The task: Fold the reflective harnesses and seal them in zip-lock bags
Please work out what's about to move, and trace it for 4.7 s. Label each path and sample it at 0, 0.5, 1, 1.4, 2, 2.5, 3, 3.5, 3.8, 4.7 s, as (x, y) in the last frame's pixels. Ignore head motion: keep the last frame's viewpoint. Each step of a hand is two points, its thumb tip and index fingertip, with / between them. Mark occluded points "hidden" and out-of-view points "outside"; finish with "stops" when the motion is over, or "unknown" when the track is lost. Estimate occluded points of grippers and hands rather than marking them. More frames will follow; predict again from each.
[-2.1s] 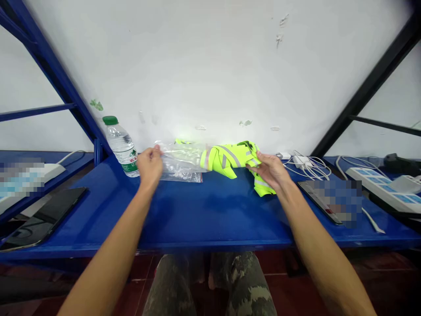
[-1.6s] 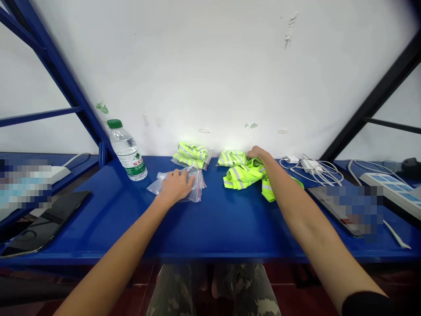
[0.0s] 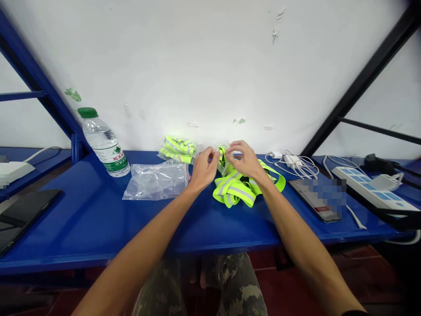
neon yellow reflective harness: (224, 162) (214, 158) (215, 163) (215, 163) (215, 163) (215, 163) (215, 163) (215, 163) (215, 163) hidden
neon yellow reflective harness: (179, 147) (179, 147) (179, 147) (195, 149) (210, 161) (217, 161) (218, 155) (245, 158) (229, 165) (229, 165)
neon yellow reflective harness: hidden hidden hidden (163, 156) (163, 156) (163, 156) (163, 156) (163, 156) (163, 156) (203, 169)
clear zip-lock bag: (220, 159) (198, 159) (157, 182) (157, 185) (157, 185) (157, 185) (157, 185) (157, 185) hidden hidden
clear zip-lock bag: (178, 149) (178, 149) (178, 149) (194, 148) (208, 159) (214, 157) (212, 153) (153, 174) (162, 191) (150, 187)
clear zip-lock bag: hidden hidden hidden (161, 155) (161, 155) (161, 155) (161, 155) (161, 155) (161, 155) (200, 164)
left hand: (218, 152)/(216, 160) (184, 142)/(186, 157) (176, 169)/(171, 169) (194, 147)/(191, 156) (216, 157)/(211, 167) (210, 150)/(206, 158) (203, 131)/(205, 138) (135, 142)/(136, 156) (184, 174)/(180, 164) (202, 152)/(201, 157)
right hand: (228, 155)/(227, 156) (234, 153)/(238, 157) (195, 150)/(199, 147) (203, 143)/(205, 138) (206, 173)/(214, 163) (222, 159)/(224, 152) (225, 152)/(232, 156) (252, 139)/(250, 140) (222, 132)/(223, 129) (197, 163)/(202, 155)

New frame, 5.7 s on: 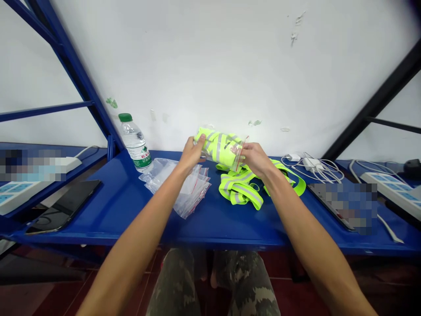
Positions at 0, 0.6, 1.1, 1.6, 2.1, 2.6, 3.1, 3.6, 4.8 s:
neon yellow reflective harness: (220, 148) (239, 159) (249, 149) (258, 142) (227, 158) (228, 162) (231, 162) (230, 162) (230, 168)
clear zip-lock bag: (220, 147) (179, 183) (170, 169) stops
left hand: (202, 136)/(203, 141) (202, 200)/(201, 176) (237, 158)/(222, 137) (240, 159)/(237, 134) (228, 151)/(228, 145) (233, 147)/(230, 145) (230, 149)/(225, 142) (230, 149)/(224, 142) (234, 160)/(229, 145)
right hand: (231, 149)/(236, 152) (237, 171)/(239, 156) (259, 135)/(262, 137) (277, 120)/(274, 123) (239, 161)/(223, 151) (237, 153)/(235, 153) (233, 167)/(235, 161) (230, 169)/(229, 157) (238, 171)/(237, 165)

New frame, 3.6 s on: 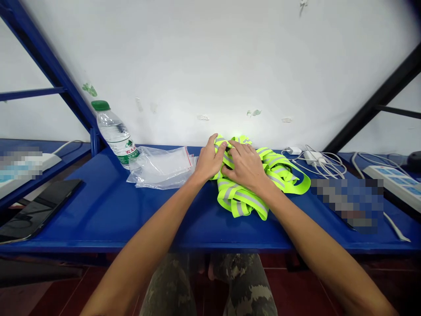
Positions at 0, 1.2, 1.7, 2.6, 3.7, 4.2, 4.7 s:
neon yellow reflective harness: (225, 158) (224, 166) (222, 165) (227, 166) (228, 155) (225, 121) (219, 159)
left hand: (225, 143)/(219, 135) (230, 155)/(225, 139) (227, 152)/(221, 136) (224, 173)/(234, 151) (203, 148)/(207, 135) (141, 96)/(137, 101) unknown
right hand: (225, 165)/(225, 152) (234, 168)/(233, 161) (231, 165)/(229, 156) (231, 173)/(228, 153) (260, 144)/(263, 131) unknown

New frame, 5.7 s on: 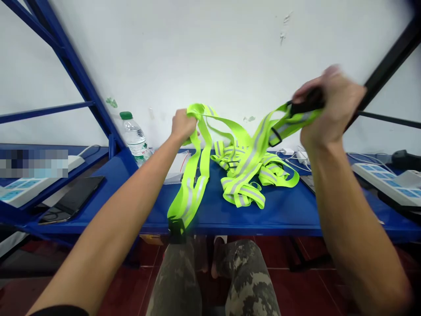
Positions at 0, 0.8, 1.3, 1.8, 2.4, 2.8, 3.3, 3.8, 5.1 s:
neon yellow reflective harness: (220, 140) hidden hidden (238, 159) (230, 165) (223, 154) (212, 152) (230, 126) (220, 158)
right hand: (325, 74)/(296, 101) (231, 174)/(230, 164) (235, 158)/(234, 158) (260, 87)/(253, 101) (241, 141)/(246, 151) (249, 129)/(250, 144) (214, 180)/(208, 177) (307, 44)/(283, 75) (235, 168)/(238, 163)

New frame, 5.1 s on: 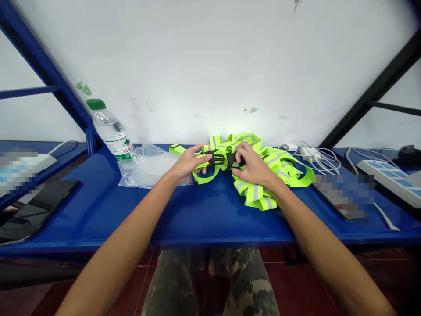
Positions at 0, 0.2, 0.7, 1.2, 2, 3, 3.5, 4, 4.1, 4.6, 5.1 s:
neon yellow reflective harness: (259, 193) (259, 193) (259, 193) (259, 193) (259, 193) (266, 131) (268, 148) hidden hidden hidden hidden
neon yellow reflective harness: (217, 158) (217, 158) (217, 159) (218, 159) (217, 159) (179, 131) (181, 134) (200, 146) (202, 149) (205, 155) (213, 158)
left hand: (217, 157)/(215, 147) (218, 159)/(214, 149) (215, 161)/(214, 147) (218, 167)/(217, 152) (218, 165)/(217, 148) (162, 124)/(115, 111) (162, 124)/(126, 113) (190, 134)/(159, 120) (193, 137)/(164, 123) (207, 148)/(185, 130) (217, 157)/(201, 141)
right hand: (236, 169)/(239, 164) (235, 169)/(232, 154) (233, 163)/(239, 171) (231, 164)/(231, 168) (227, 161)/(231, 165) (269, 127)/(270, 117) (230, 167)/(232, 148) (266, 139)/(267, 121) (262, 154)/(260, 140) (236, 152)/(231, 141) (277, 123)/(272, 109)

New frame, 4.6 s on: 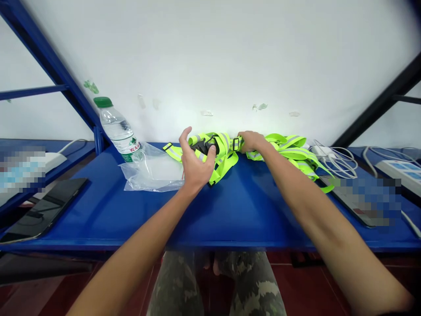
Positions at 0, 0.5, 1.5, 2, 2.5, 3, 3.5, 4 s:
neon yellow reflective harness: (212, 154) (219, 158) (220, 160) (222, 162) (213, 163) stops
left hand: (215, 148)/(192, 129) (225, 157)/(208, 140) (231, 166)/(217, 149) (242, 152)/(234, 137) (255, 146)/(246, 135) (252, 144)/(243, 133) unknown
right hand: (243, 152)/(238, 140) (289, 121)/(284, 106) (281, 161)/(268, 149) (277, 141)/(273, 137) (267, 146)/(262, 148) (262, 155)/(259, 150) (260, 157)/(256, 155) (263, 153)/(260, 160)

